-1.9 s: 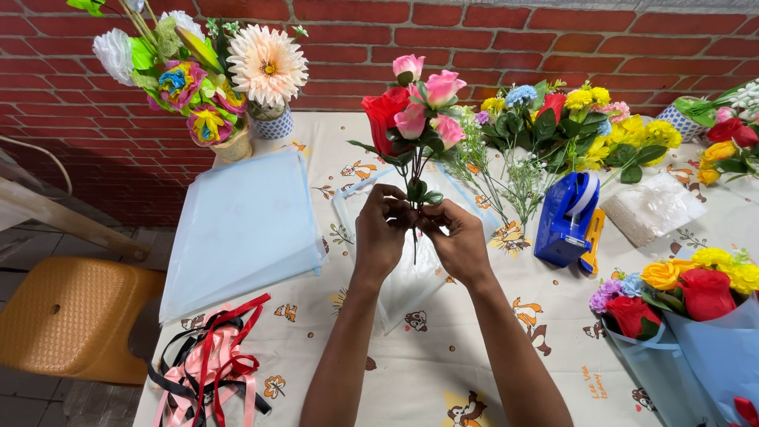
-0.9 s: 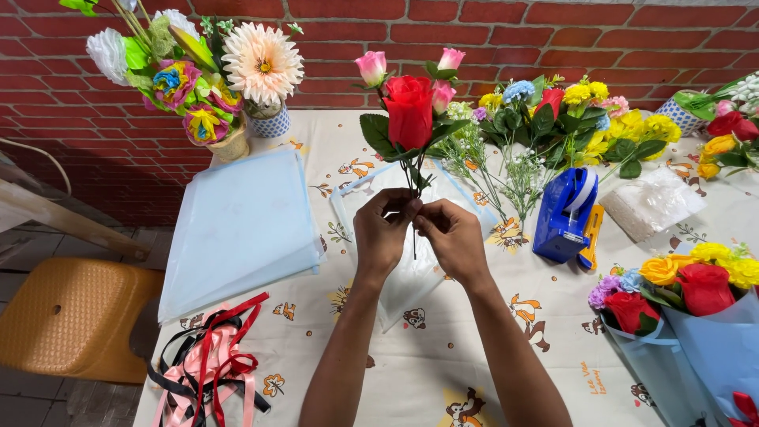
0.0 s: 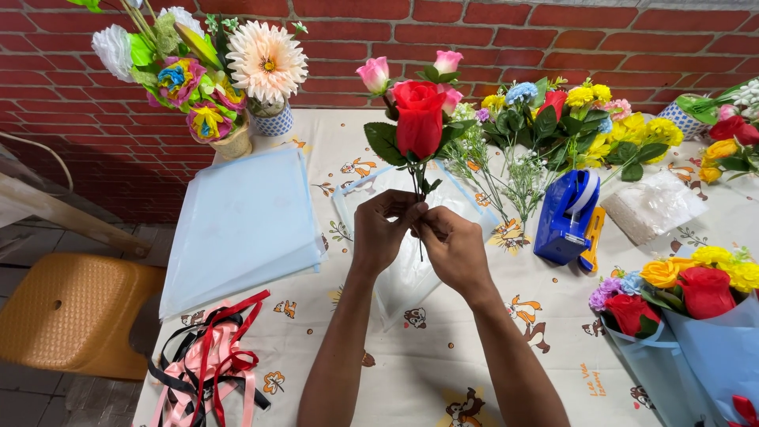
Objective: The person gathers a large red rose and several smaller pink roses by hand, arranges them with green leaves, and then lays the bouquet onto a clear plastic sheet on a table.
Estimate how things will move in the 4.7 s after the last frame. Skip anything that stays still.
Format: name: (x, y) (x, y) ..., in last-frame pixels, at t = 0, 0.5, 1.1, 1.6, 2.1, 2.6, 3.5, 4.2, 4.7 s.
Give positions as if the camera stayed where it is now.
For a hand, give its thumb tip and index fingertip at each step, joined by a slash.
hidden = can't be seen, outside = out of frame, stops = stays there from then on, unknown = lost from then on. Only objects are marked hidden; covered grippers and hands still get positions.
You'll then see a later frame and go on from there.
left hand: (427, 205)/(421, 203) (426, 208)/(416, 205) (422, 202)/(411, 201) (427, 203)/(414, 200) (423, 202)/(406, 190) (423, 205)/(420, 198) (424, 204)/(419, 198) stops
right hand: (418, 225)/(412, 222) (413, 225)/(412, 220) (411, 224)/(412, 221) (419, 223)/(415, 219) (412, 224)/(414, 218) (412, 227)/(420, 222) (419, 226)/(421, 220) (426, 223)/(429, 215) (416, 232)/(420, 225)

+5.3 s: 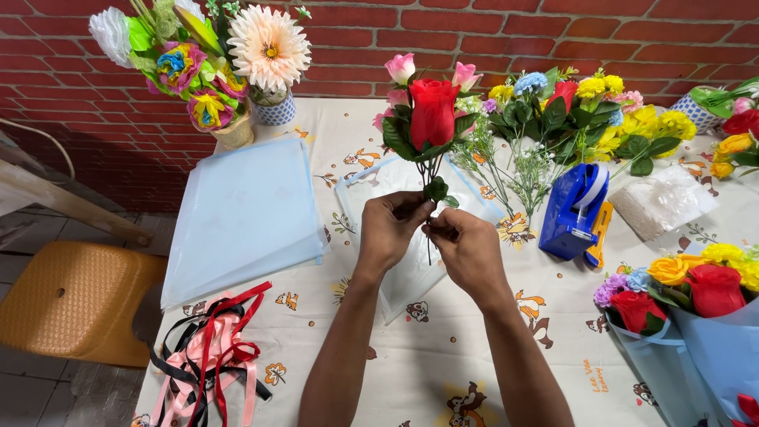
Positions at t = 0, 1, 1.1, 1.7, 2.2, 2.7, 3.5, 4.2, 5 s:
bouquet of red and pink roses with green leaves: (428, 142) (428, 141) (427, 142) (393, 153) (380, 170) (373, 161) (379, 158) (389, 157) (370, 168)
left hand: (437, 205)/(429, 197) (433, 205)/(428, 197) (435, 204)/(429, 196) (404, 183)/(407, 184) (400, 198)/(401, 194) (405, 188)/(407, 171) (429, 208)/(425, 201) (428, 202)/(426, 207) (426, 201)/(423, 202)
right hand: (427, 231)/(429, 229) (420, 226)/(421, 223) (418, 223)/(421, 222) (416, 233)/(411, 228) (414, 243)/(403, 236) (425, 231)/(415, 223) (442, 226)/(431, 213) (444, 230)/(430, 223) (444, 226)/(439, 213)

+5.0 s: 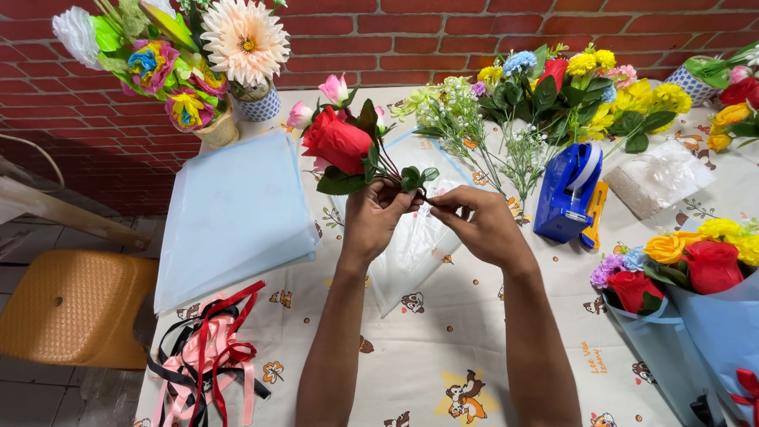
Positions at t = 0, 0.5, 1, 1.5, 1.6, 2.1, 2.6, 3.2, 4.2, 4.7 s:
bouquet of red and pink roses with green leaves: (356, 158) (352, 158) (324, 163) (326, 161) (327, 161) (328, 160) (329, 160) (337, 169) (352, 171) (344, 170)
left hand: (415, 190)/(412, 191) (414, 184)/(410, 186) (390, 174)/(387, 173) (393, 176)/(388, 176) (391, 176)/(388, 175) (390, 176)/(391, 177) (392, 177)/(392, 177) (412, 179)/(405, 180) (421, 187)/(413, 185) (412, 183)/(407, 185)
right hand: (435, 214)/(429, 201) (455, 201)/(457, 187) (588, 206)/(585, 208) (573, 209)/(577, 210) (578, 207)/(581, 208) (570, 221)/(570, 234) (551, 227)/(557, 240) (427, 192)/(437, 168) (435, 184)/(450, 184) (432, 188)/(433, 182)

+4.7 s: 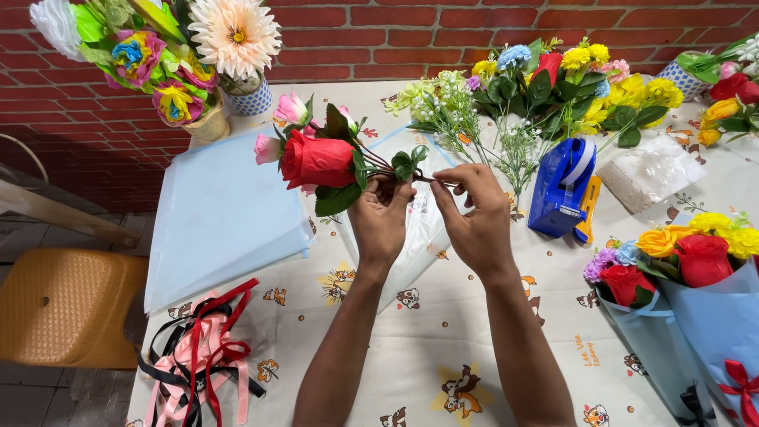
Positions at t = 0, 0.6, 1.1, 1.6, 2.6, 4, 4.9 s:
bouquet of red and pink roses with green leaves: (344, 165) (363, 160) (368, 161) (381, 156) (379, 149) (354, 147) (362, 145)
left hand: (412, 178)/(407, 180) (421, 181)/(412, 172) (420, 186)/(413, 170) (433, 197)/(428, 195) (429, 196)/(427, 199) (405, 183)/(405, 185) (409, 184)/(408, 189)
right hand: (433, 183)/(434, 176) (436, 189)/(431, 185) (435, 192)/(432, 191) (445, 200)/(428, 203) (440, 199)/(431, 184) (427, 195)/(415, 172) (426, 194)/(420, 200)

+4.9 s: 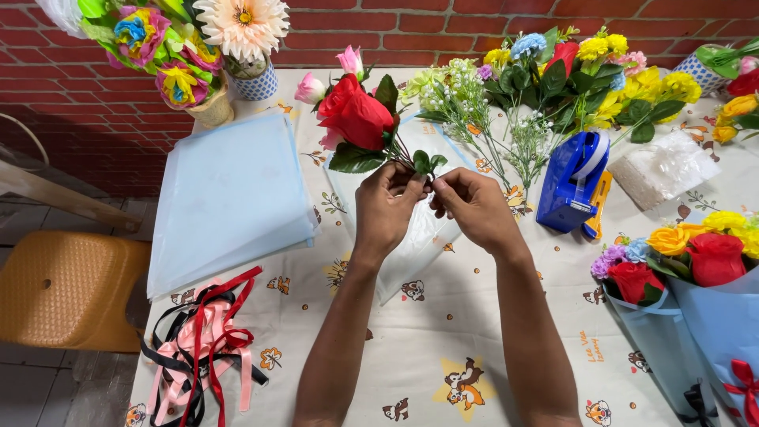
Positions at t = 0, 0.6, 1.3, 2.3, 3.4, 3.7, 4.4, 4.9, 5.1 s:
bouquet of red and pink roses with green leaves: (374, 130) (372, 133) (382, 134) (373, 132) (397, 142) (399, 142) (394, 126) (399, 133) (398, 137)
right hand: (437, 183)/(431, 190) (431, 192)/(436, 191) (453, 189)/(435, 186) (429, 198)/(442, 174) (418, 216)/(421, 223) (413, 219)/(419, 224) (415, 207)/(418, 199) (413, 220)/(418, 217) (414, 224)/(418, 219)

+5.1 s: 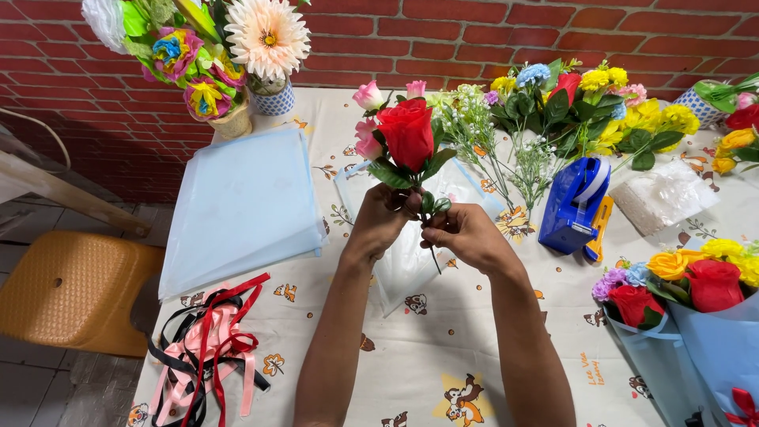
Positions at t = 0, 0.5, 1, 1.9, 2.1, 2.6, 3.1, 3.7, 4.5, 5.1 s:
bouquet of red and pink roses with green leaves: (408, 155) (399, 150) (403, 146) (401, 143) (400, 142) (423, 134) (477, 113) (472, 110) (403, 159) (414, 179)
left hand: (425, 192)/(420, 193) (417, 184)/(419, 187) (423, 181)/(422, 187) (420, 176)/(420, 188) (419, 175)/(421, 184) (414, 171)/(416, 164) (447, 217)/(448, 215) (451, 211)/(451, 209) (440, 306)/(396, 241) (421, 267)/(386, 236)
right hand: (420, 237)/(424, 233) (417, 233)/(417, 231) (422, 231)/(421, 223) (414, 222)/(414, 228) (415, 221)/(416, 228) (421, 218)/(424, 216) (436, 197)/(439, 197) (444, 192)/(447, 188) (400, 224)/(403, 221) (428, 227)/(432, 230)

